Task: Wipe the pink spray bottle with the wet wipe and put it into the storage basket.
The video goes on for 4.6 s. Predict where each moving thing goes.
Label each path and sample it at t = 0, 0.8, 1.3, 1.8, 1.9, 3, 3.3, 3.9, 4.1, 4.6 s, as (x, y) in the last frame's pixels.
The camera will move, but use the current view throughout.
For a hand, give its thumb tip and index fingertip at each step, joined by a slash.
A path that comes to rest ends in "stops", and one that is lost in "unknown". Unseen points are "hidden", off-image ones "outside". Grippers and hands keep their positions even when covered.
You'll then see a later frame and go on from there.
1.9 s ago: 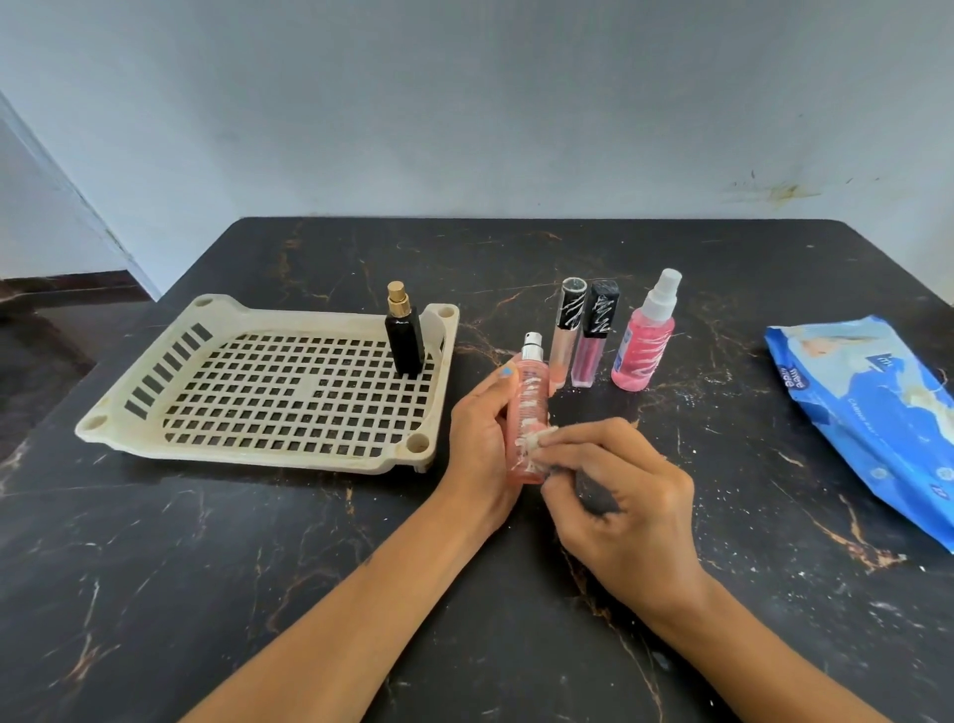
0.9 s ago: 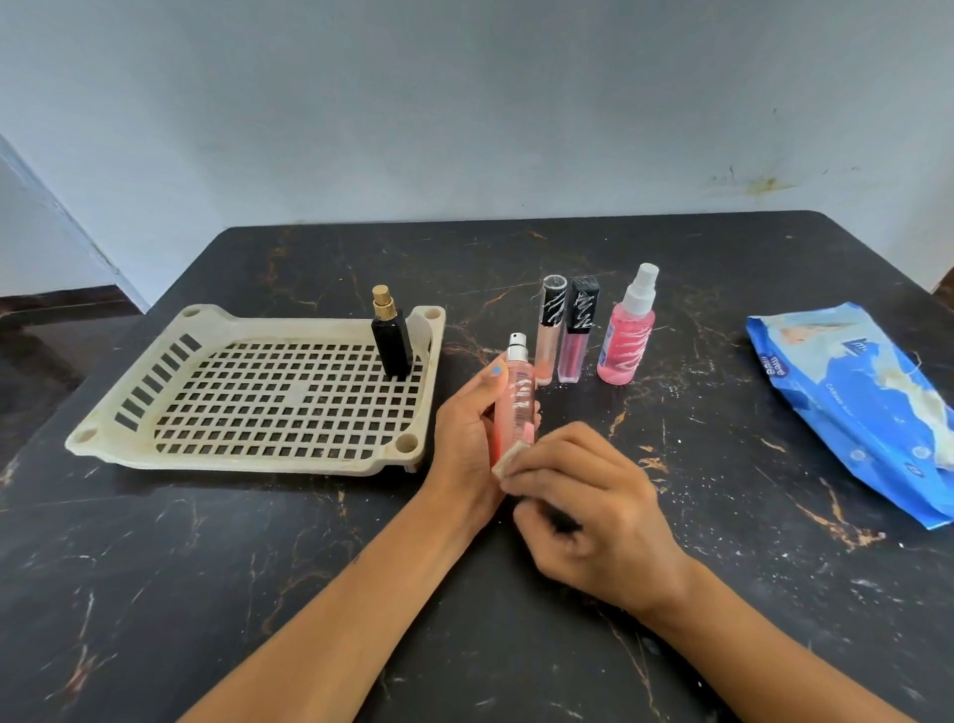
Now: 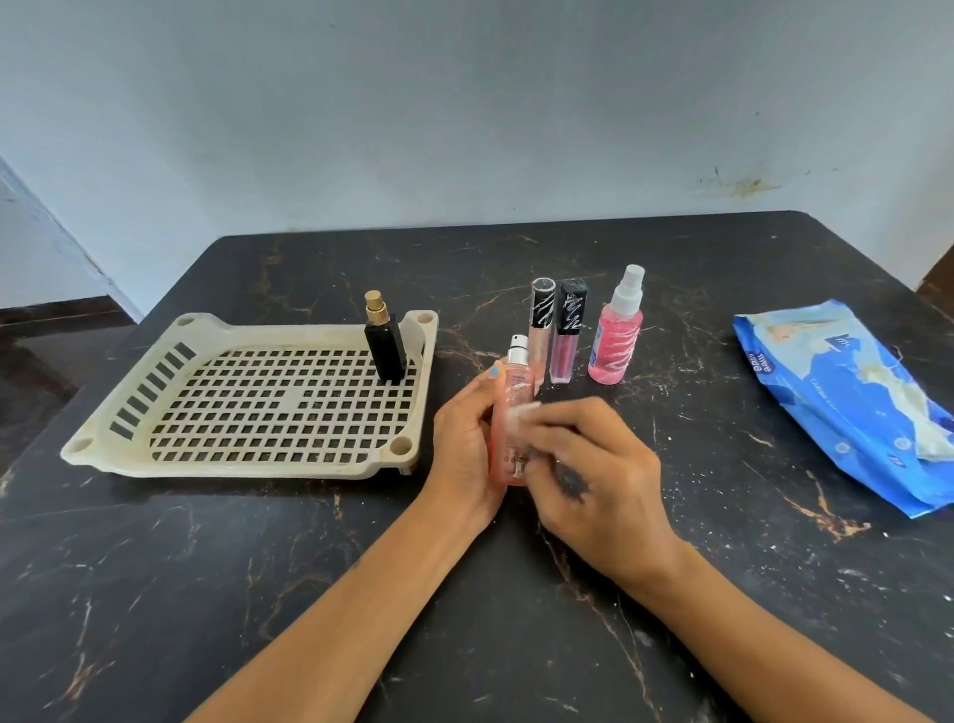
peach-pink spray bottle with silver nozzle: (513, 413) (519, 419) (523, 414) (513, 420) (514, 419) (521, 430) (531, 437) (537, 433) (535, 434) (523, 421)
white wet wipe: (520, 417) (536, 391) (520, 413) (527, 406) (526, 409) (540, 391) (555, 379) (570, 368) (571, 373) (543, 399)
left hand: (518, 373)/(536, 380) (511, 376)/(537, 365) (511, 378)/(534, 376) (502, 376)/(528, 382) (502, 376)/(529, 379) (523, 380)/(546, 384) (547, 399)/(554, 396) (552, 397)/(560, 383) (537, 398)/(558, 388) (538, 385)/(547, 388)
right hand: (538, 432)/(519, 419) (552, 407)/(538, 386) (537, 427)/(519, 414) (539, 422)/(525, 403) (538, 428)/(522, 411) (552, 417)/(537, 396) (571, 402)/(556, 375) (580, 392)/(567, 371) (575, 399)/(569, 377) (547, 418)/(535, 401)

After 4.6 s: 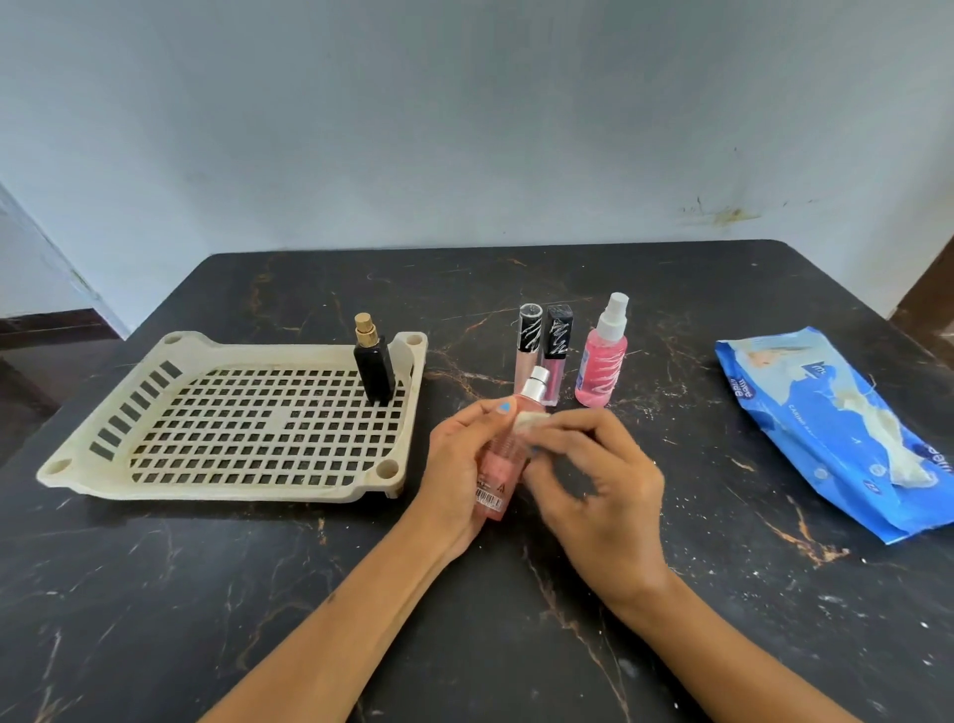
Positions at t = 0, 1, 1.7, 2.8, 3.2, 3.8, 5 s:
white wet wipe: (529, 423) (546, 407) (519, 429) (515, 458) (558, 408) (546, 413) (521, 439)
left hand: (525, 410)/(534, 413) (525, 414)/(525, 425) (515, 408)/(528, 419) (501, 405)/(525, 402) (525, 418)/(543, 398) (519, 408)/(539, 412) (504, 406)/(519, 414)
right hand: (533, 443)/(522, 425) (551, 431)/(541, 407) (527, 447)/(516, 428) (520, 467)/(505, 456) (554, 425)/(549, 410) (546, 432)/(542, 414) (528, 444)/(518, 431)

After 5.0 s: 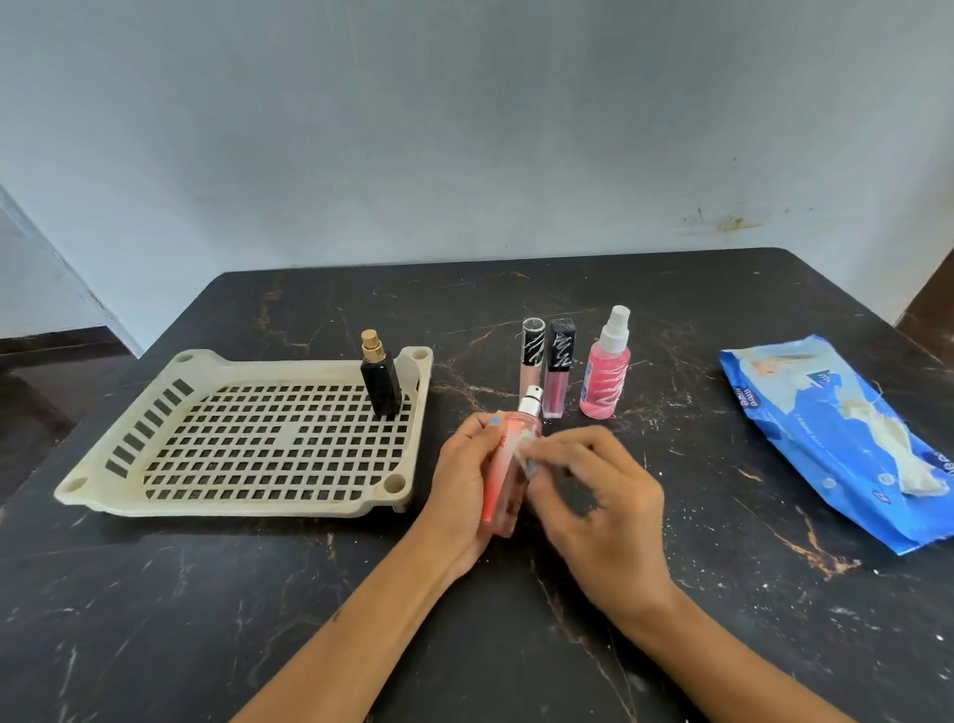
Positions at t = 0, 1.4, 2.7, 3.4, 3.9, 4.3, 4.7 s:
white wet wipe: (526, 452) (555, 410) (554, 412) (559, 422) (520, 459) (521, 446) (538, 439)
left hand: (508, 419)/(523, 427) (519, 425)/(551, 434) (519, 428)/(551, 439) (521, 424)/(552, 431) (505, 408)/(530, 428) (517, 421)/(537, 410) (520, 424)/(548, 427)
right hand: (533, 457)/(523, 444) (562, 432)/(556, 408) (566, 436)/(555, 409) (566, 439)/(559, 419) (526, 466)/(519, 454) (526, 458)/(520, 439) (541, 454)/(536, 442)

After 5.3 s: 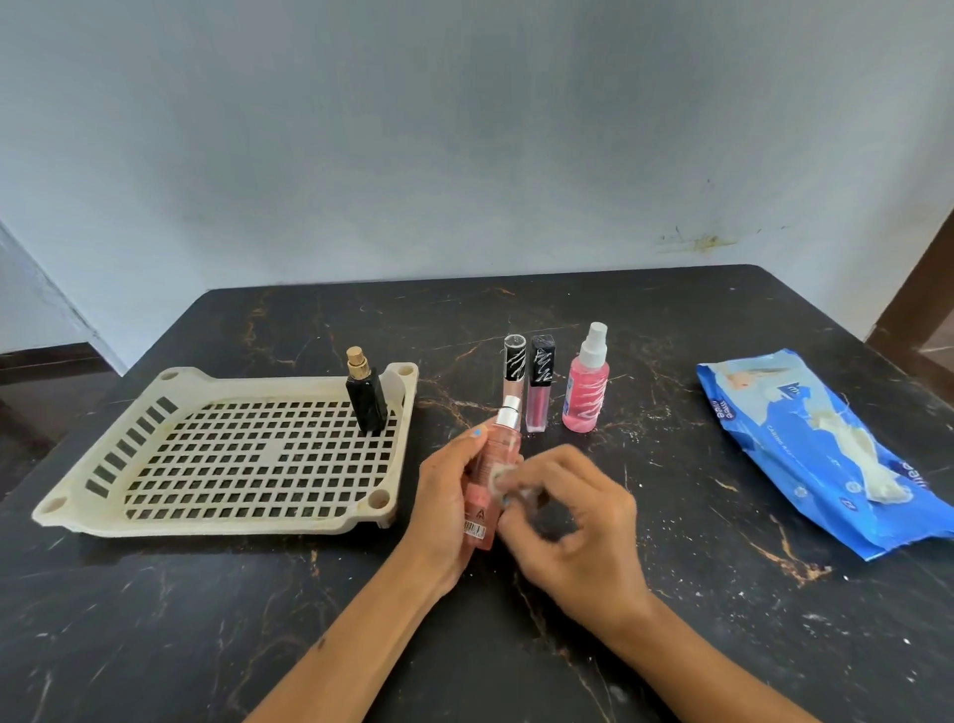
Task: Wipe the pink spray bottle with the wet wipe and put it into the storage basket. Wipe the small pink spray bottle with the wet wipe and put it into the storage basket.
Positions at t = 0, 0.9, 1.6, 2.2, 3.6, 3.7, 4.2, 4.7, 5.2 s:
peach-pink spray bottle with silver nozzle: (493, 476) (499, 485) (491, 479) (484, 473) (303, 385) (304, 386) (315, 383) stops
white wet wipe: (501, 479) (533, 433) (511, 452) (491, 481) (452, 531) (452, 530) (457, 527) (466, 519) (466, 520)
left hand: (498, 431)/(522, 447) (501, 445)/(526, 437) (496, 437)/(520, 434) (480, 432)/(504, 432) (295, 365)/(297, 338) (301, 374)/(299, 346) (319, 372)/(307, 345) (310, 445)/(295, 411) (350, 535)/(360, 510)
right hand: (510, 490)/(497, 480) (537, 458)/(529, 440) (520, 467)/(513, 445) (503, 497)/(488, 482) (466, 541)/(443, 534) (464, 539)/(445, 533) (468, 538)/(449, 531) (480, 529)/(458, 525) (479, 533)/(457, 527)

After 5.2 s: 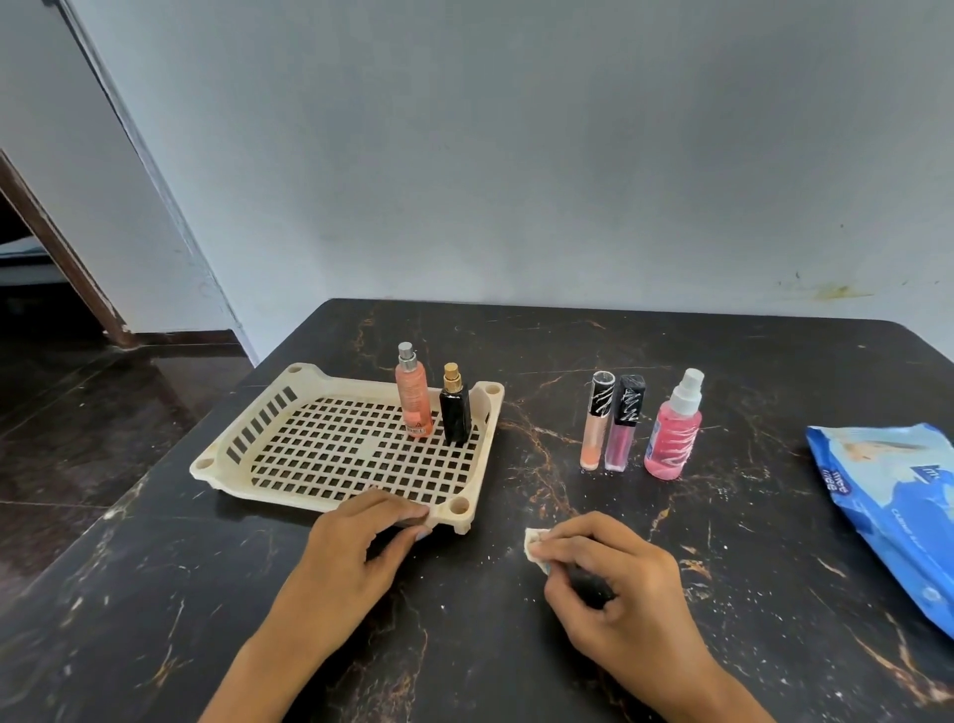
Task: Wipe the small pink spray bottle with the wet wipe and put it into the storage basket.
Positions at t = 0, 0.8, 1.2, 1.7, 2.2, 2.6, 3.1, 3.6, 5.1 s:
white wet wipe: (537, 546) (549, 561) (557, 533) (575, 545) (568, 616) (591, 629) (605, 690) (611, 705) (630, 650)
small pink spray bottle with white nozzle: (675, 429) (683, 430) (678, 388) (604, 409) (599, 519) (610, 523) (601, 571) (589, 608) (553, 501)
peach makeup tube with black patterned cap: (596, 420) (596, 420) (596, 420) (596, 420) (596, 420) (596, 420) (636, 506) (568, 422) (571, 415)
left hand: (427, 537)/(438, 515) (714, 369)/(701, 358) (693, 323)/(675, 313) (607, 328)/(601, 314) (643, 440)/(646, 420) (593, 419)/(612, 411) (593, 551)/(617, 519) (578, 434)/(571, 420) (529, 451)/(591, 490)
right hand: (548, 560)/(527, 550) (557, 555)/(532, 549) (558, 537)/(546, 535) (574, 549)/(560, 541) (583, 627)/(527, 546) (609, 636)/(582, 592) (607, 675)/(570, 624) (613, 711)/(561, 665) (647, 649)/(572, 595)

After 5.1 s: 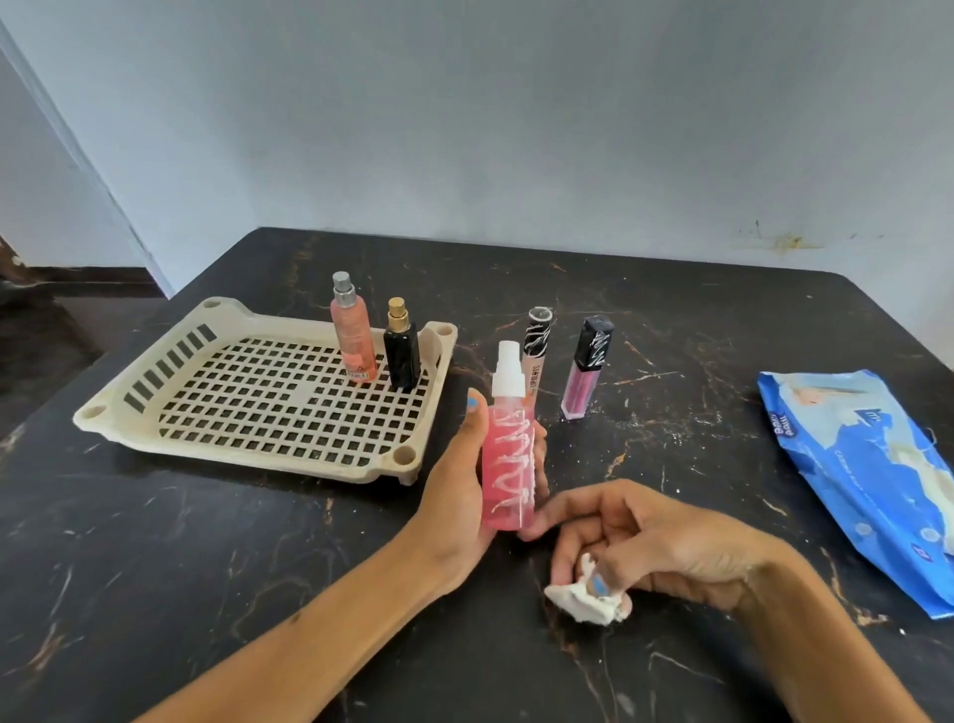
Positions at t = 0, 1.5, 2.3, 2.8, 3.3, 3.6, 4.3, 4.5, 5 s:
white wet wipe: (584, 598) (532, 444) (523, 458) (515, 474) (515, 478) (515, 486) (526, 474) (529, 472) (532, 480)
left hand: (484, 394)/(551, 435) (487, 417)/(546, 433) (480, 410)/(527, 441) (483, 410)/(532, 435) (486, 413)/(535, 437) (496, 407)/(543, 438) (492, 410)/(536, 442) (494, 413)/(541, 441) (514, 420)/(547, 438)
right hand: (602, 596)/(527, 544) (550, 453)/(538, 438) (545, 467)/(525, 454) (540, 476)/(519, 470) (540, 478)/(516, 475) (539, 484)/(514, 482) (549, 487)/(528, 470) stops

